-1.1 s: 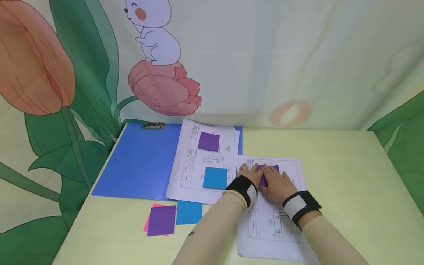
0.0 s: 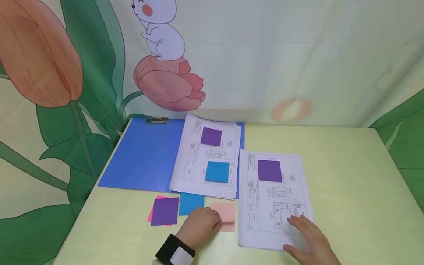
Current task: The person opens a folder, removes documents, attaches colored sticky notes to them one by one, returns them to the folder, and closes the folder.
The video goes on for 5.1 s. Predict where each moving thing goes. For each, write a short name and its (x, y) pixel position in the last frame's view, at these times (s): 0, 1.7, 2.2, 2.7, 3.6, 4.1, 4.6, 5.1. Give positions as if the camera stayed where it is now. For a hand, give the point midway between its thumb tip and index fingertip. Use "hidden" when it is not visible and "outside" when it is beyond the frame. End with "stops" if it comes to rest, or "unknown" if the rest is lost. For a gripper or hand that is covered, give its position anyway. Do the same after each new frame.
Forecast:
peach sticky note: (224, 213) (299, 217) (277, 224) (290, 214) stops
left hand: (213, 215) (207, 200) (259, 218) (261, 219) (265, 221) stops
right hand: (270, 221) (285, 214) (273, 208) (283, 201) (282, 202) stops

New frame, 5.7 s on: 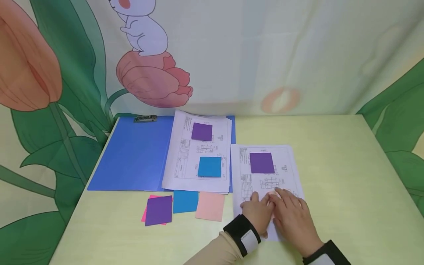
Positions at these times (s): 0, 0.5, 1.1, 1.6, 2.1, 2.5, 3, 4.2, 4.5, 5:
purple sticky note: (262, 163) (262, 163) (262, 163) (262, 163) (220, 125) (199, 132) stops
technical drawing sheet: (267, 188) (267, 188) (267, 188) (269, 188) (211, 149) (199, 153) stops
peach sticky note: (273, 199) (284, 201) (280, 206) (280, 206) (221, 166) (209, 166) stops
purple sticky note pad: (158, 210) (158, 210) (158, 210) (158, 210) (158, 210) (158, 210) (156, 213) (194, 191) (188, 192) (188, 192)
hot pink sticky note pad: (144, 214) (144, 214) (144, 214) (144, 214) (149, 207) (153, 202) (158, 196) (223, 222) (245, 234) (241, 237)
left hand: (260, 208) (260, 208) (235, 203) (230, 204) (177, 163) (167, 165) (151, 202) (207, 202) (227, 213) (226, 215)
right hand: (262, 197) (263, 201) (273, 199) (272, 198) (277, 203) (278, 204) (278, 206) (219, 215) (235, 225) (238, 224)

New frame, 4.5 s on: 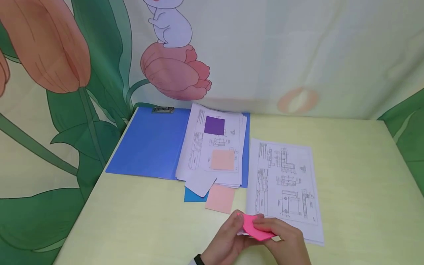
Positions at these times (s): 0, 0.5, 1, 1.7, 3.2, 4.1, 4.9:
hot pink sticky note pad: (255, 227) (251, 230) (251, 242) (260, 232) (173, 196) (170, 199) (170, 199)
hot pink sticky note: hidden (256, 227) (262, 220) (267, 213) (295, 211) (287, 157) (281, 160)
left hand: (238, 206) (237, 207) (238, 209) (242, 208) (167, 178) (258, 159) (258, 169)
right hand: (245, 218) (248, 218) (258, 209) (264, 205) (286, 209) (281, 154) (277, 154)

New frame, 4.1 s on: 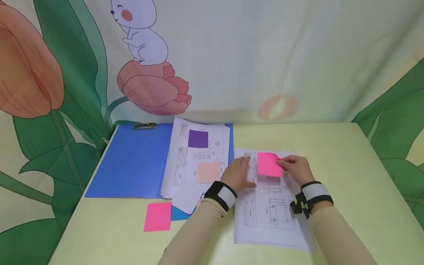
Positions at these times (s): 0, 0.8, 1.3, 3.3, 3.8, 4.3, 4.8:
purple sticky note pad: (187, 199) (187, 199) (187, 199) (187, 199) (194, 203) (183, 201) (222, 230)
hot pink sticky note: (270, 164) (265, 168) (265, 168) (264, 170) (262, 180) stops
left hand: (243, 168) (245, 177) (244, 176) (232, 181) (186, 190) (173, 194) (212, 212)
right hand: (265, 161) (262, 161) (261, 162) (254, 169) (253, 177) (231, 188) (222, 221)

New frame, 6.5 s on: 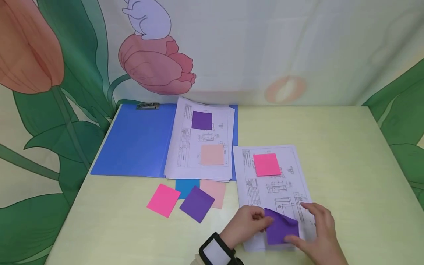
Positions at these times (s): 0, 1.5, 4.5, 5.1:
hot pink sticky note pad: (164, 200) (164, 200) (164, 200) (155, 206)
purple sticky note: (282, 227) (292, 212) (218, 157) (218, 157)
technical drawing sheet: (273, 193) (273, 193) (202, 146) (206, 146)
left hand: (260, 215) (265, 208) (165, 165) (154, 195)
right hand: (277, 210) (281, 195) (283, 209) (284, 210)

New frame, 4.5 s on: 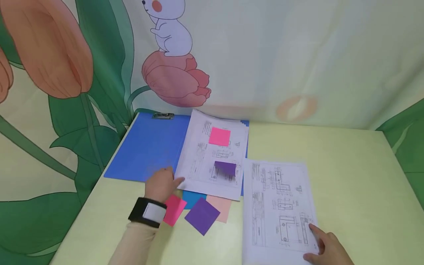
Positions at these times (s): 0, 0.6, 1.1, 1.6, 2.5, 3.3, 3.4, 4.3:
peach sticky note pad: (221, 208) (221, 208) (221, 208) (221, 208) (251, 233) (241, 227) (241, 227) (248, 231)
purple sticky note pad: (202, 216) (202, 216) (205, 215) (196, 230) (188, 232) stops
hot pink sticky note pad: (174, 210) (164, 212) (159, 214) stops
left hand: (175, 173) (163, 202) (190, 196) (199, 197) (249, 221) (237, 206) (236, 206) (244, 211)
right hand: (291, 229) (292, 230) (292, 229) (292, 228) (243, 231) (254, 226) (254, 227) (248, 232)

